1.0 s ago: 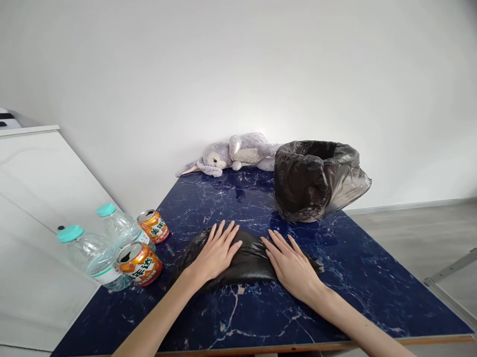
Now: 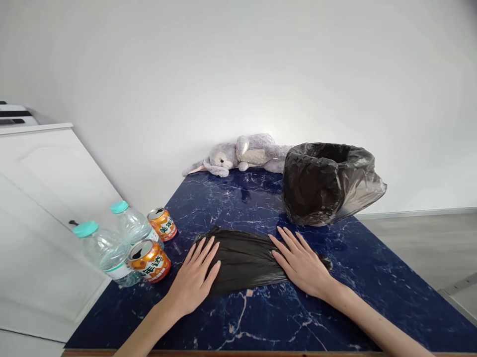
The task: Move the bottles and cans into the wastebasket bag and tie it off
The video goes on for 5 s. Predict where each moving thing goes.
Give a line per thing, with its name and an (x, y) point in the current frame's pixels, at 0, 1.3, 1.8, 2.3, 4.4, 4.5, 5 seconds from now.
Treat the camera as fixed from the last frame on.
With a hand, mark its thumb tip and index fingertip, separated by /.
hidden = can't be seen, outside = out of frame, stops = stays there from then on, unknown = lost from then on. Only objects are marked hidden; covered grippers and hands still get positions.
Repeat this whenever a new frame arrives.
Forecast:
loose black plastic bag: (244, 261) (237, 284) (239, 293) (263, 283) (282, 287) (287, 279) (300, 277)
left hand: (217, 266)/(220, 243) outside/(206, 300) unknown

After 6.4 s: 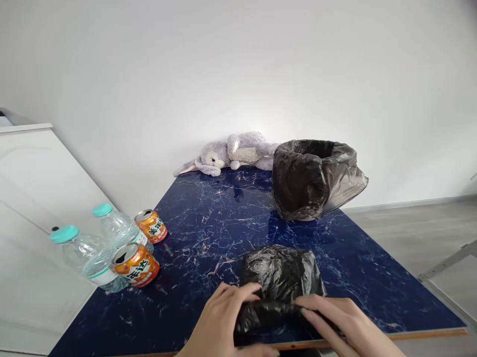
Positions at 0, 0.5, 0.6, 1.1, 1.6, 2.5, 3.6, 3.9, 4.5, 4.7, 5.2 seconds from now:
loose black plastic bag: (279, 288) (271, 261) (274, 262) (285, 261) (282, 260) (263, 245) (301, 245) (337, 246) (331, 241) stops
left hand: (271, 348)/(261, 289) (249, 253)/(252, 235) (258, 260)/(268, 241) (277, 274)/(282, 244) (268, 268)/(274, 243) (225, 230)/(229, 227) (225, 233)/(230, 232) (226, 233)/(231, 234) (220, 227)/(223, 229) (219, 225)/(222, 228) (220, 222)/(220, 228)

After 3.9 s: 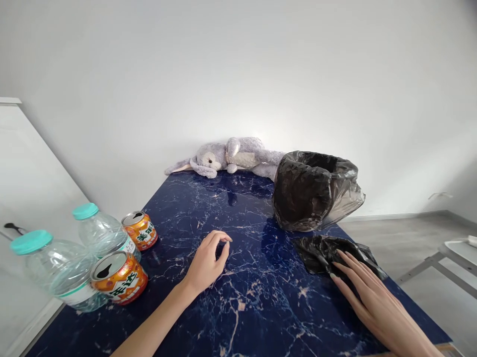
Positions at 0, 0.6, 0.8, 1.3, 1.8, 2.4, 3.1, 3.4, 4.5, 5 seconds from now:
wastebasket lined with a black bag: (315, 190) (315, 190) (315, 190) (315, 190) (315, 190) (315, 190) (315, 190) (315, 190) (310, 193) (306, 197)
left hand: (229, 242)/(232, 243) (222, 235)/(224, 237) (221, 233)/(222, 236) (221, 230)/(219, 236) (219, 229)/(217, 236) (216, 227)/(214, 235) (221, 231)/(220, 239) (222, 233)/(223, 241) (226, 236)/(228, 245) (227, 236)/(228, 245)
right hand: (334, 285)/(329, 261) (243, 238)/(236, 242) (241, 233)/(235, 239) (242, 231)/(236, 237) (242, 229)/(236, 235) (242, 226)/(236, 234) (241, 226)/(237, 235) (240, 229)/(236, 239) (291, 166)/(295, 161) (283, 171)/(285, 172)

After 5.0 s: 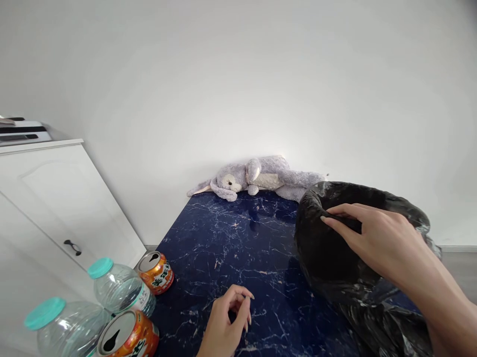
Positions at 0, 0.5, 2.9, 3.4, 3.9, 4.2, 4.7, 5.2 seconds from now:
wastebasket lined with a black bag: (359, 248) (306, 263) (257, 288) (257, 288) (257, 288) (265, 284) (261, 284) (265, 287)
clear bottle with teal cap: (71, 329) (71, 329) outside (156, 311) (224, 272) (263, 250) (278, 247) (268, 254)
left hand: (252, 294)/(254, 302) (245, 283)/(246, 290) (215, 277)/(227, 281) unknown
right hand: (325, 217)/(326, 214) (291, 251)/(283, 249) outside unknown

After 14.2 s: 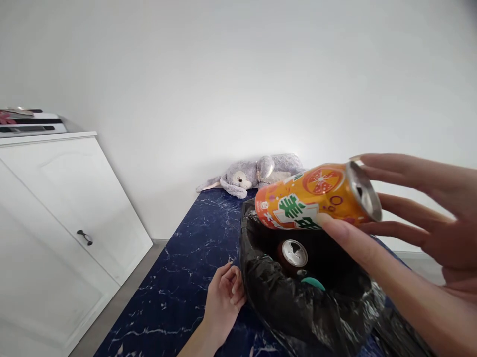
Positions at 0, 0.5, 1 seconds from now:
orange soda can: hidden (282, 224) (291, 245)

